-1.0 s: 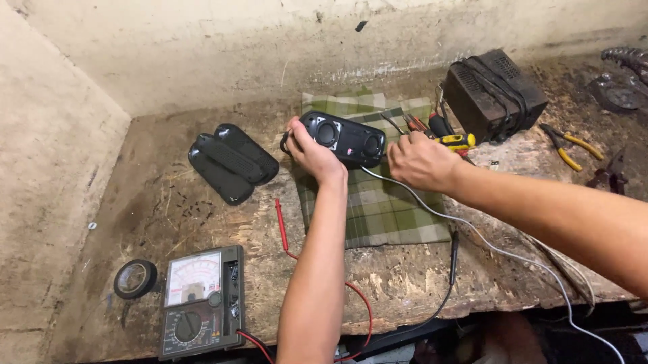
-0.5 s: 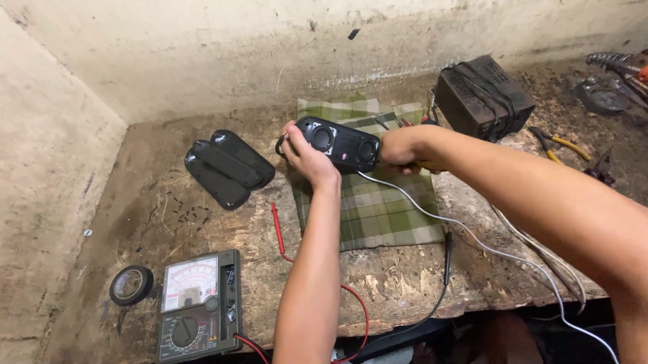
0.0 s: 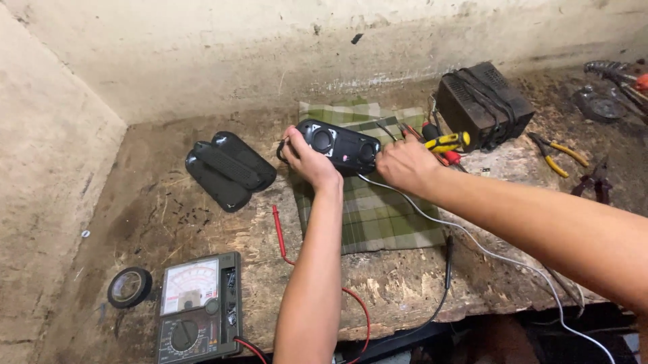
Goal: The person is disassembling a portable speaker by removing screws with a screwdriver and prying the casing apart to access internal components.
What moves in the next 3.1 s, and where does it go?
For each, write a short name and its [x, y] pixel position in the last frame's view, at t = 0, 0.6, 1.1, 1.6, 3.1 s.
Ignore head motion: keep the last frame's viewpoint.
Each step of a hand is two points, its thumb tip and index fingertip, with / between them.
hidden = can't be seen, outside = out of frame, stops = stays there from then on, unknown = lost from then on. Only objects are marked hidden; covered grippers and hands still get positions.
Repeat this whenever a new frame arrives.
yellow and black screwdriver: [439, 143] [436, 144] [436, 136] [453, 164] [257, 194]
right hand: [386, 163]/[389, 163] [381, 169]/[377, 163] [379, 158]/[381, 155] [385, 158]/[386, 152] [205, 220]/[211, 224]

